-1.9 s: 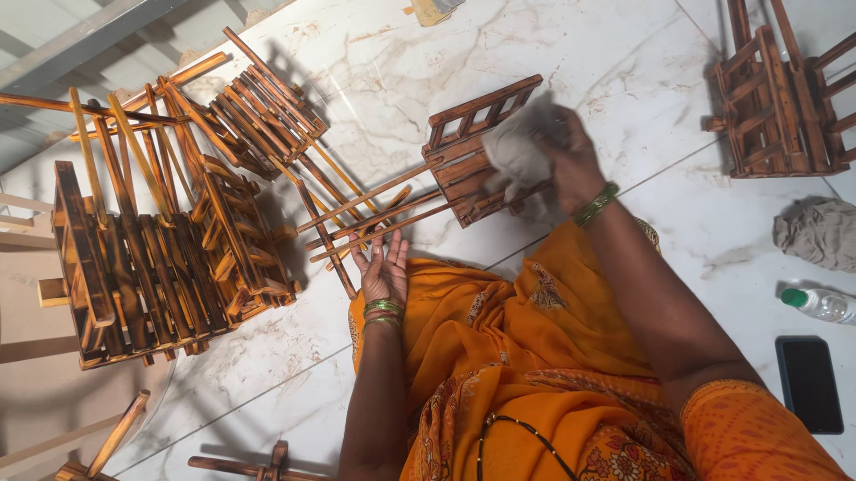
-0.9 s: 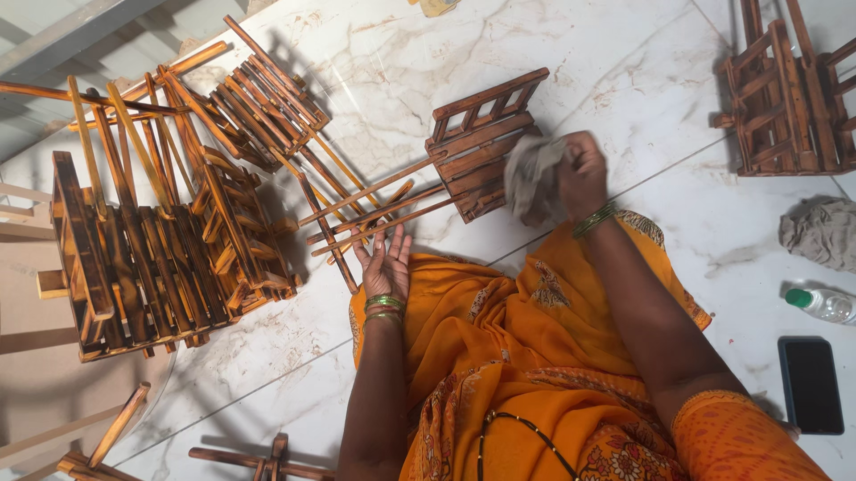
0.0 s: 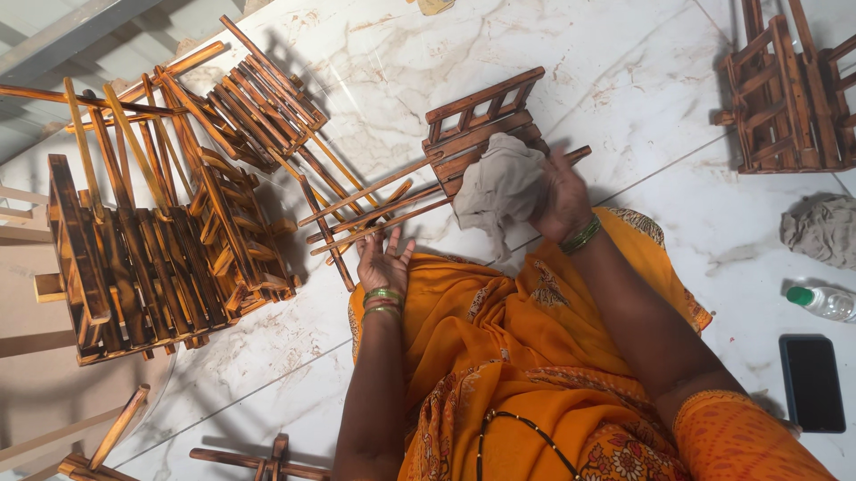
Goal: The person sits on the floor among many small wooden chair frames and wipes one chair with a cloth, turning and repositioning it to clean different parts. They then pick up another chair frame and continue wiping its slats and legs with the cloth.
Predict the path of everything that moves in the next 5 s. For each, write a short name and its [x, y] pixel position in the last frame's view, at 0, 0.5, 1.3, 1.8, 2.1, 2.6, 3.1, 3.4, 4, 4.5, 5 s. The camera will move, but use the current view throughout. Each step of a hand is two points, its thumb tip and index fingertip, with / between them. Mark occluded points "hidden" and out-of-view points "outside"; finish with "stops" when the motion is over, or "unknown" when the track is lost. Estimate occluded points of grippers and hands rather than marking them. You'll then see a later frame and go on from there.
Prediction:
small dark wooden slatted chair frame with long poles: [452, 163] [469, 160] [469, 160] [470, 167] [469, 165] [468, 165] [466, 165] [467, 165] [469, 165] [467, 179] [467, 179]
grey wiping cloth: [500, 190] [462, 225] [447, 265] [542, 174] [501, 185] [562, 157] [533, 171] [514, 173] [577, 148] [453, 132] [495, 120]
left hand: [371, 239]/[363, 232] [441, 223]/[450, 215] [406, 235]/[421, 227] [402, 255]/[376, 235] [398, 257]/[365, 236] [396, 255]/[363, 234] [395, 258]/[361, 234] [396, 257]/[361, 235] [399, 257]/[368, 233] [405, 265]/[382, 236] [408, 264]/[387, 242]
right hand: [556, 150]/[512, 153] [472, 216]/[465, 198] [449, 259]/[443, 260] [541, 179]/[529, 173] [508, 199]/[494, 177] [561, 173]/[559, 148] [538, 179]/[525, 156] [524, 189]/[511, 167] [576, 158]/[572, 141] [459, 138]/[447, 126] [492, 129]/[489, 118]

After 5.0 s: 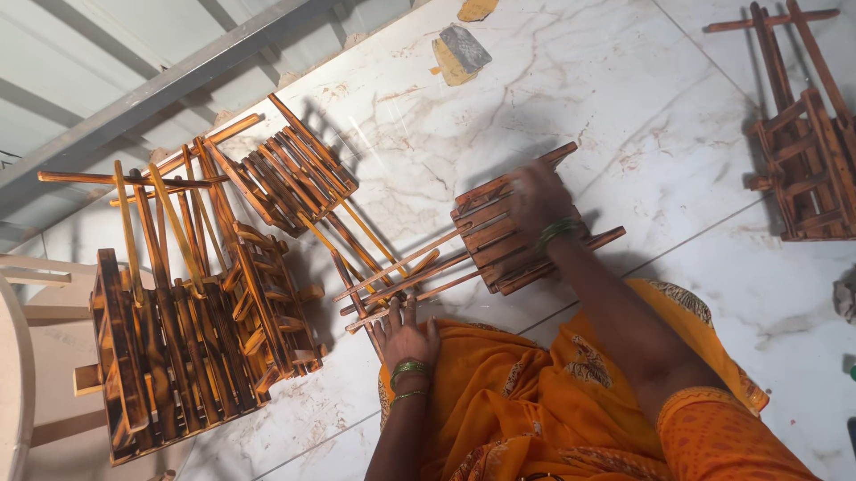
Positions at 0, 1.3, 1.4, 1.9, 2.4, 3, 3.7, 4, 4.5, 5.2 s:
small dark wooden slatted chair frame with long poles: [492, 237] [502, 219] [500, 215] [469, 224] [496, 233] [501, 224] [491, 214] [493, 216] stops
grey wiping cloth: [519, 179] [517, 241] [515, 238] [497, 297] [484, 286] [487, 286] [477, 286] [461, 270] [462, 270] [484, 291]
left hand: [432, 320]/[410, 296] [419, 307]/[397, 296] [429, 298]/[405, 282] [400, 213]/[403, 211] [480, 241]/[466, 235] [485, 224]/[462, 223] [475, 218]/[449, 205] [474, 219]/[452, 206] [475, 219]/[452, 210] [480, 217]/[462, 212]
right hand: [516, 188]/[513, 177] [520, 252]/[504, 246] [520, 254]/[502, 245] [498, 302]/[486, 281] [489, 295]/[475, 275] [483, 297]/[475, 282] [475, 293]/[463, 277] [455, 277]/[451, 256] [459, 275]/[451, 257] [493, 298]/[475, 287]

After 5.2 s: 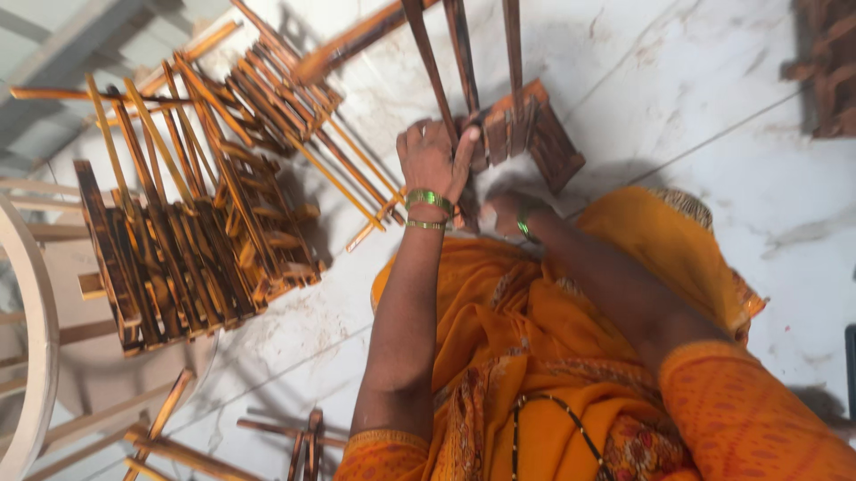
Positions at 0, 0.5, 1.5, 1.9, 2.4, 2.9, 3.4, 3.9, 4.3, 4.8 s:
grey wiping cloth: [488, 212] [486, 147] [505, 165] [506, 168] [495, 163] [506, 162] [486, 169] [479, 193] [483, 176] [600, 85]
left hand: [476, 130]/[458, 126] [474, 129]/[461, 120] [478, 136]/[456, 132] [482, 139]/[455, 128] [480, 141]/[449, 134] [478, 133]/[456, 124] [475, 131]/[461, 122] [473, 133]/[460, 123] [476, 132]/[460, 124] [483, 142]/[426, 108]
right hand: [497, 220]/[479, 210] [482, 154]/[486, 141] [497, 161]/[509, 150] [511, 148]/[514, 144] [509, 137]/[515, 126] [500, 153]/[495, 146] [477, 169]/[471, 158] [472, 192]/[469, 185] [460, 177]/[462, 161] [598, 111]/[592, 80]

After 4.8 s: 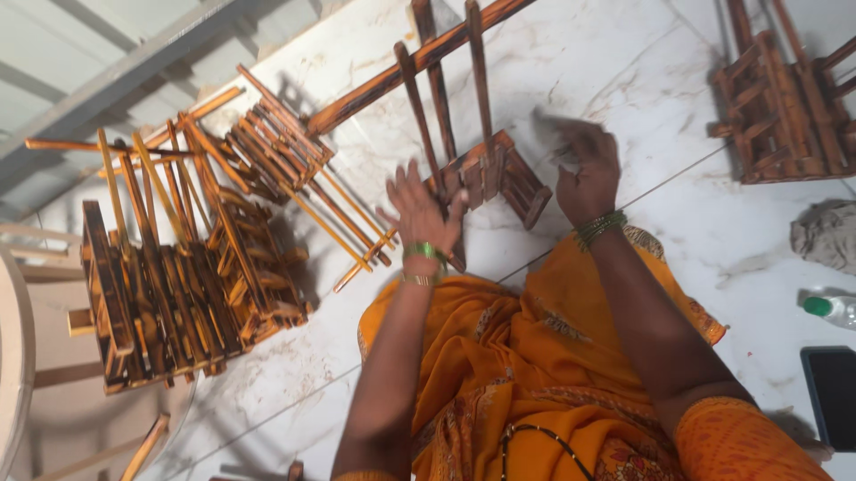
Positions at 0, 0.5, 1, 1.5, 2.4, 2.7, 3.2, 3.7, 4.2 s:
small dark wooden slatted chair frame with long poles: [473, 174] [461, 178] [461, 192] [459, 185] [442, 162] stops
grey wiping cloth: [562, 140] [521, 197] [512, 236] [513, 220] [494, 187] [522, 194] [501, 219] [510, 214] [508, 218]
left hand: [462, 191]/[410, 161] [419, 191]/[391, 176] [417, 211]/[396, 180] [492, 263]/[480, 240] [480, 237]/[465, 212] [481, 235]/[466, 203] [484, 190]/[487, 178] stops
right hand: [562, 163]/[554, 136] [530, 212]/[528, 190] [524, 244]/[517, 229] [510, 233]/[515, 217] [507, 202]/[502, 181] [518, 205]/[519, 187] [502, 222]/[494, 198] [503, 215]/[508, 200] [501, 225]/[501, 208]

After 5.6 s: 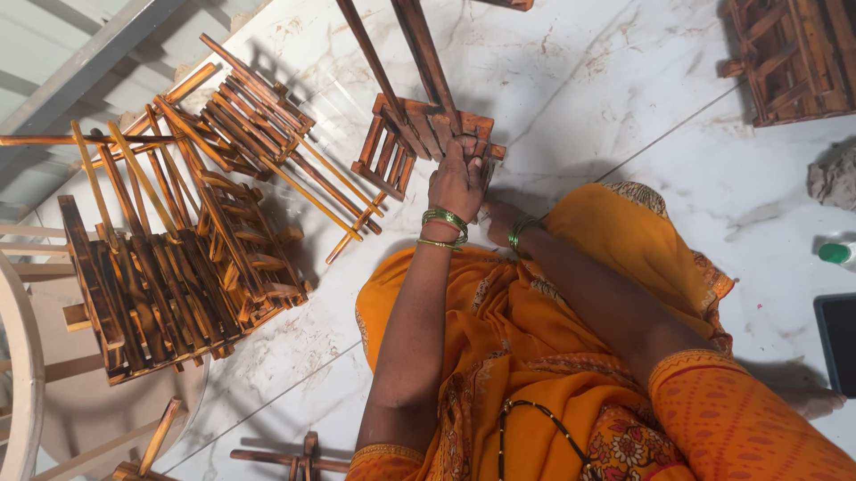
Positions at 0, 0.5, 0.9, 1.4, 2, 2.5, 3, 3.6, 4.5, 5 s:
small dark wooden slatted chair frame with long poles: [429, 130] [429, 130] [431, 129] [436, 125] [460, 120] [459, 120] [462, 110] stops
grey wiping cloth: [484, 214] [488, 212] [487, 207] [489, 192] [492, 173] [489, 182] [510, 131] [502, 157] [505, 171] [492, 181]
left hand: [475, 160]/[469, 143] [476, 161]/[471, 145] [478, 160]/[473, 144] [485, 179]/[480, 147] [465, 165]/[447, 170] [462, 165]/[450, 178] stops
right hand: [488, 222]/[480, 207] [495, 224]/[479, 198] [478, 220]/[484, 202] [512, 175]/[521, 162] [493, 184]/[496, 162] [488, 199]/[482, 177] [512, 145]/[513, 124] [505, 164]/[508, 145] [502, 164]/[508, 149] [493, 183]/[485, 171]

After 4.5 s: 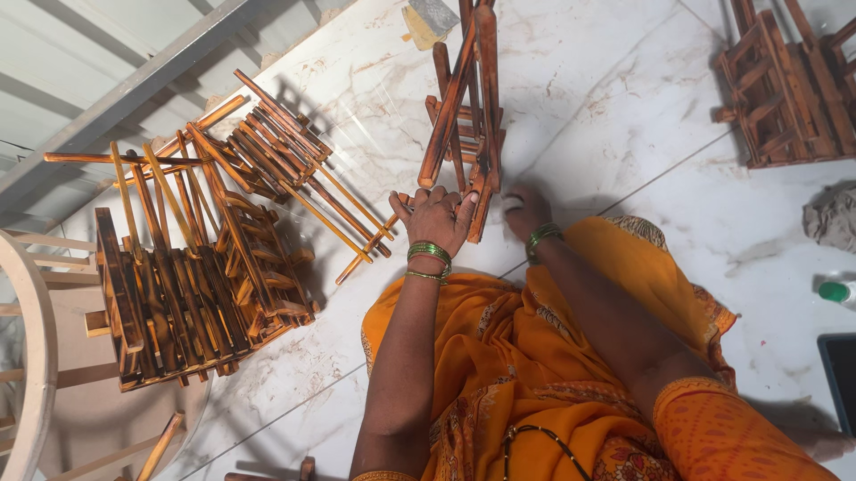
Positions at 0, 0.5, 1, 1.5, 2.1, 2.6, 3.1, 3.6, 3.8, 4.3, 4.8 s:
small dark wooden slatted chair frame with long poles: [473, 142] [471, 141] [472, 137] [476, 132] [476, 154] [482, 157] [487, 155] [490, 154] [493, 151] stops
grey wiping cloth: [511, 203] [498, 211] [513, 188] [487, 187] [519, 177] [543, 179] [545, 173] [494, 239] [497, 281] [505, 260] [513, 239]
left hand: [474, 193]/[460, 206] [475, 193]/[460, 206] [493, 218]/[460, 204] [482, 241]/[458, 215] [487, 235]/[458, 219] [488, 216]/[462, 197] [494, 215]/[465, 216] [498, 210]/[469, 206] stops
right hand: [508, 196]/[515, 182] [499, 213]/[491, 201] [518, 189]/[520, 172] [507, 204]/[497, 193] [535, 177]/[512, 161] [543, 186]/[542, 165] [537, 181]/[548, 166] [493, 259]/[477, 243] [481, 268]/[466, 254] [489, 237]/[482, 233] [516, 233]/[508, 228]

